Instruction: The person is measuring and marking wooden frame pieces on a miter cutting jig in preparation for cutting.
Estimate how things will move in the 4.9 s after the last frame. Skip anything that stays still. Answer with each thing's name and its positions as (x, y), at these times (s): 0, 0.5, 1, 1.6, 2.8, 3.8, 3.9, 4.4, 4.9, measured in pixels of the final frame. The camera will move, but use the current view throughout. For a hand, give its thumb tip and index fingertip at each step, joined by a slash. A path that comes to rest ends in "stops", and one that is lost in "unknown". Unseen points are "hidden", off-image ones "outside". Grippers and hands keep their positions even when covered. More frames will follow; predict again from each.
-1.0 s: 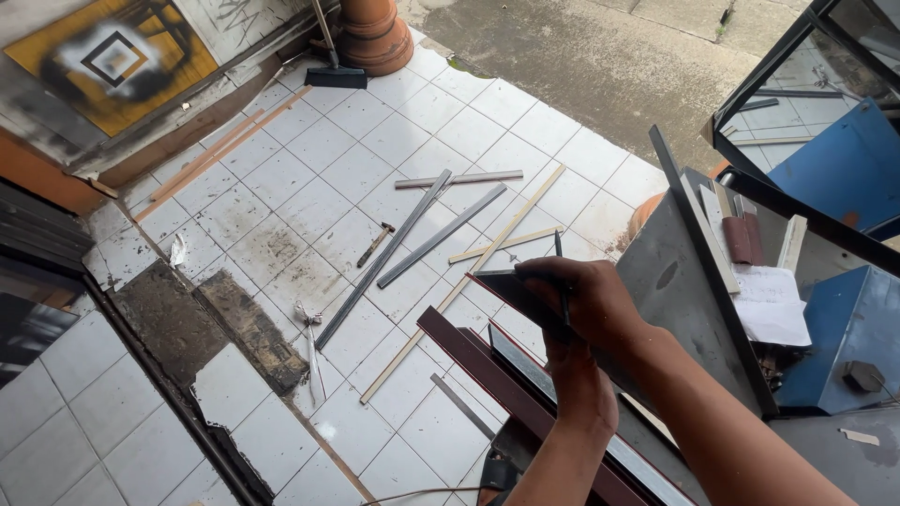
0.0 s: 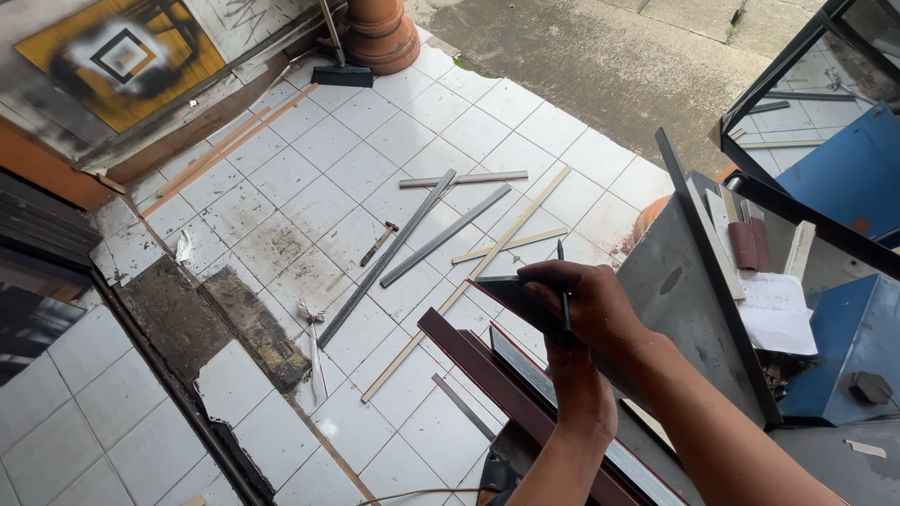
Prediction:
stacked black frame mouldings with gold edge: (543, 313) (541, 316) (543, 317) (546, 318) (558, 320) (665, 402) (676, 414) (737, 433) (788, 426)
black pen: (564, 278) (562, 281) (562, 281) (568, 252) (575, 265) (779, 467) (803, 486) outside outside
left hand: (584, 326)/(574, 304) (585, 327)/(574, 306) (586, 328)/(574, 307) (589, 331)/(573, 305) (605, 334)/(589, 305) (580, 331)/(569, 319) (576, 327)/(568, 316) (563, 281)/(567, 277) (644, 253)/(644, 262)
right hand: (531, 289)/(522, 275) (530, 290)/(521, 278) (532, 290)/(522, 275) (530, 293)/(536, 284) (564, 266)/(538, 261) (727, 451)/(744, 472) (749, 468)/(759, 487) outside outside

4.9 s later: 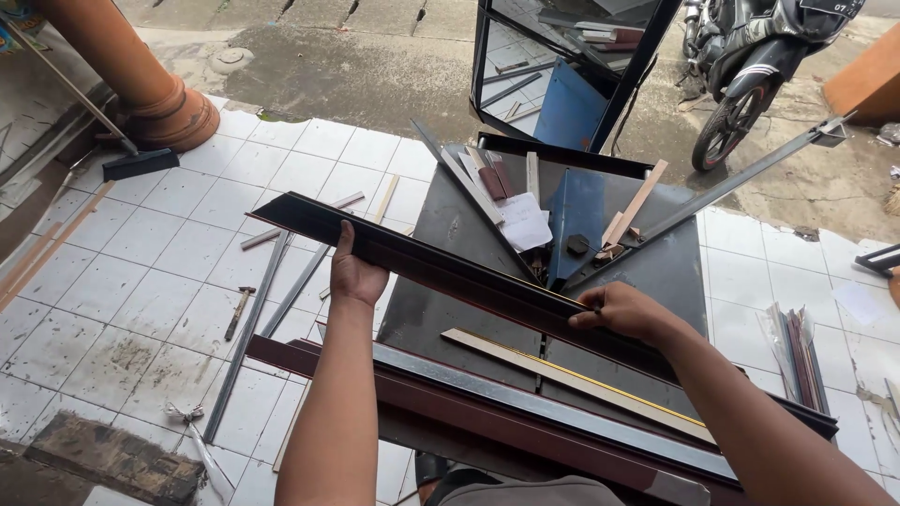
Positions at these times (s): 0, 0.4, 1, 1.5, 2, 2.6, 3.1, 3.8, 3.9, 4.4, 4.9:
stacked black frame mouldings with gold edge: (492, 292) (449, 257) (396, 250) (357, 240) (356, 248) (358, 249) (362, 247) (364, 245) stops
black pen: (579, 304) (533, 282) (619, 290) (665, 301) (663, 310) stops
left hand: (346, 212)/(359, 220) (497, 267)/(492, 262) (443, 256)/(433, 254) (402, 249)/(400, 243) (395, 257)/(396, 248) (396, 256)/(398, 249) (399, 256)/(401, 248) (404, 253)/(405, 248) stops
right hand: (568, 322)/(571, 319) (513, 293)/(517, 289) (608, 268)/(581, 283) (633, 303)/(623, 295) (629, 322)/(629, 315) stops

